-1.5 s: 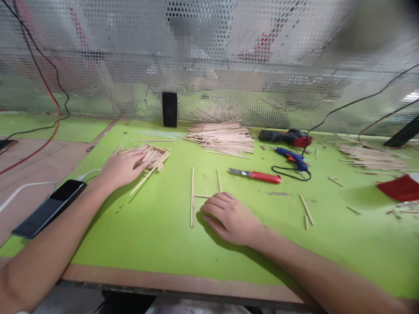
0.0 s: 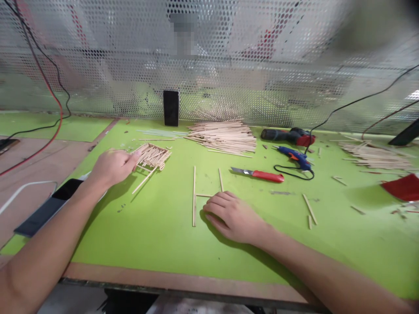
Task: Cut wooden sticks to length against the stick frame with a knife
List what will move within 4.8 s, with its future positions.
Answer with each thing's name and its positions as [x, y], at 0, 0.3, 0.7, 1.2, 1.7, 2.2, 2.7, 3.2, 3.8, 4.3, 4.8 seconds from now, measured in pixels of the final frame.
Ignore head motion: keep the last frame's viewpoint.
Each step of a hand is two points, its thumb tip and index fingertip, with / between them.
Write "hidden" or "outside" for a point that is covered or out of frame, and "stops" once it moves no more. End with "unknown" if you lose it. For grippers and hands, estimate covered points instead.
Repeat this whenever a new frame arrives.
left hand: [140, 152]/[131, 172] [140, 156]/[137, 165] [146, 161]/[144, 168] [140, 154]/[142, 163] [139, 152]/[143, 160] [149, 159]/[152, 167] [152, 161]/[155, 162] [148, 157]/[148, 155] [153, 163]/[159, 155] [152, 163]/[155, 154] [153, 163]/[159, 156]

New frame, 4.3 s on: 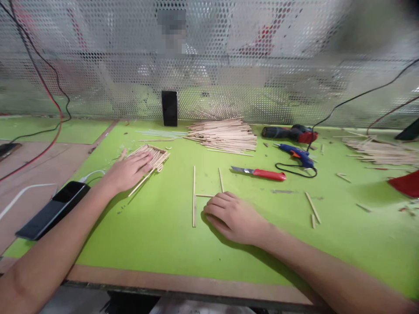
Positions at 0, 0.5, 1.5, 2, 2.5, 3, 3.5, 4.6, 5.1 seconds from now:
left hand: [152, 164]/[155, 155] [152, 164]/[158, 157] [154, 166]/[157, 157] [152, 165]/[153, 154] [155, 159]/[133, 137] [166, 161]/[144, 133] [153, 163]/[154, 137] [169, 188]/[172, 191] [168, 187]/[171, 191]
right hand: [206, 216]/[205, 216] [207, 216]/[206, 217] [207, 216]/[206, 217] [207, 217]/[206, 217] [207, 218]/[207, 218] [208, 220]/[210, 221] [208, 216]/[210, 217] [219, 155]/[221, 148] [218, 154]/[220, 148]

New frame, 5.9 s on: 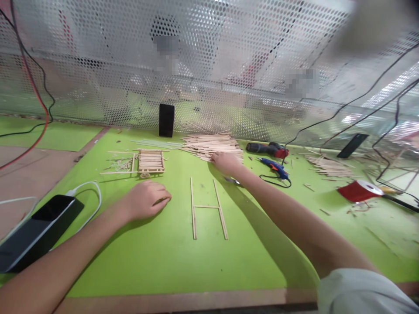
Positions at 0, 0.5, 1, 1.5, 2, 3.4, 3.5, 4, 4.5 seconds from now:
long wooden stick: hidden [220, 161] [209, 187] [209, 186] [206, 195] [205, 196] [204, 197] [194, 184] [200, 186]
left hand: [168, 198]/[170, 201] [168, 198]/[170, 201] [171, 191]/[176, 180] [166, 190]/[181, 179] [174, 194]/[172, 194] [177, 191]/[167, 195] [176, 190]/[168, 194] [160, 182]/[158, 185] [166, 182]/[164, 181]
right hand: [212, 167]/[212, 160] [210, 166]/[210, 159] [198, 184]/[193, 183] [199, 185]/[192, 184] [185, 194]/[185, 193] [185, 194]/[185, 198] [183, 194]/[184, 198] [211, 184]/[210, 187] [211, 186]/[211, 191]

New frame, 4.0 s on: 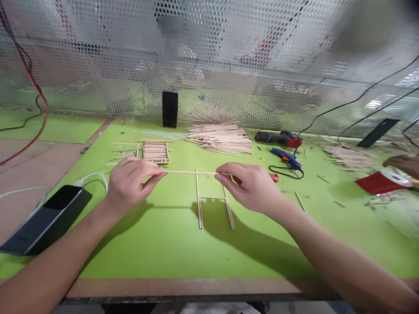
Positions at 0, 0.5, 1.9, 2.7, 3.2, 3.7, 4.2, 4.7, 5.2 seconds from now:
long wooden stick: [200, 173] [204, 175] [222, 165] [221, 154] stops
long wooden stick: hidden hidden hidden hidden [223, 164] [227, 147] [232, 227] [221, 238] [217, 237]
left hand: [164, 173]/[162, 175] [171, 173]/[169, 172] [181, 186]/[179, 192] [180, 195]/[179, 201] [181, 197]/[178, 201] [180, 197]/[178, 201] [186, 198]/[180, 207] [202, 192]/[198, 201] [202, 204]/[202, 198]
right hand: [218, 174]/[216, 178] [218, 177]/[217, 183] [222, 166]/[222, 169] [218, 156]/[220, 150] [214, 160]/[216, 155] [216, 145]/[214, 146] [223, 215]/[216, 215] [217, 217]/[211, 221] [215, 226]/[203, 223]

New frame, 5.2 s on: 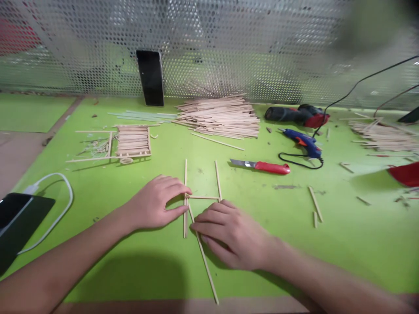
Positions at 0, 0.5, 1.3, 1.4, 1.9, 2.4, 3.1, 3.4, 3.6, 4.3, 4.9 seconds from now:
H-shaped stick frame: [203, 198] [205, 200] [204, 195] [204, 194] [203, 193] [203, 193] [203, 193] [203, 193] [203, 193] [204, 189] [205, 197]
long wooden stick: [203, 251] [188, 255] [194, 250] [194, 249] [197, 261] [192, 266] [269, 230] [240, 263] [236, 251] [215, 234] [200, 247]
left hand: [190, 207]/[191, 197] [199, 222]/[198, 192] [198, 218]/[199, 193] [198, 219]/[199, 193] [184, 199]/[189, 189] [179, 199]/[186, 191] [186, 198]/[193, 188] [188, 201]/[193, 188] [189, 202]/[193, 188] [192, 209]/[197, 190] [191, 207]/[200, 197]
right hand: [202, 237]/[189, 232] [202, 235]/[188, 229] [203, 230]/[186, 218] [203, 228]/[186, 217] [195, 267]/[195, 262] [190, 266]/[189, 262] [216, 224]/[244, 235] [221, 260]/[206, 232] [211, 243]/[211, 230] [207, 224]/[199, 224] [206, 228]/[192, 220]

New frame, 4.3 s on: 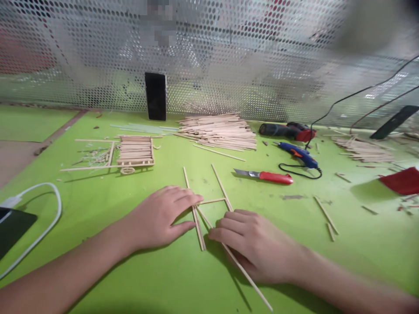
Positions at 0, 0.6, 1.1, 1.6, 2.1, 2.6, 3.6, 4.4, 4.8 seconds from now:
H-shaped stick frame: [211, 201] [213, 209] stops
red utility knife: [265, 176] [265, 176] [265, 176] [265, 176] [265, 176] [258, 179] [225, 251] [224, 251] [227, 261]
long wooden stick: [229, 253] [214, 271] [215, 279] [208, 279] [206, 273] [206, 268] [207, 263] stops
left hand: [199, 224]/[203, 203] [199, 222]/[207, 210] [201, 233]/[205, 221] [202, 239]/[202, 224] [196, 236]/[202, 235] [195, 235]/[201, 233] [197, 237]/[201, 233] [198, 242]/[205, 236] [199, 243]/[203, 234]
right hand: [219, 241]/[209, 243] [219, 246]/[201, 237] [217, 244]/[202, 235] [215, 249]/[200, 234] [219, 267]/[201, 260] [249, 179]/[249, 176] [227, 253]/[228, 257] [227, 248]/[229, 256] [237, 261]/[237, 269]

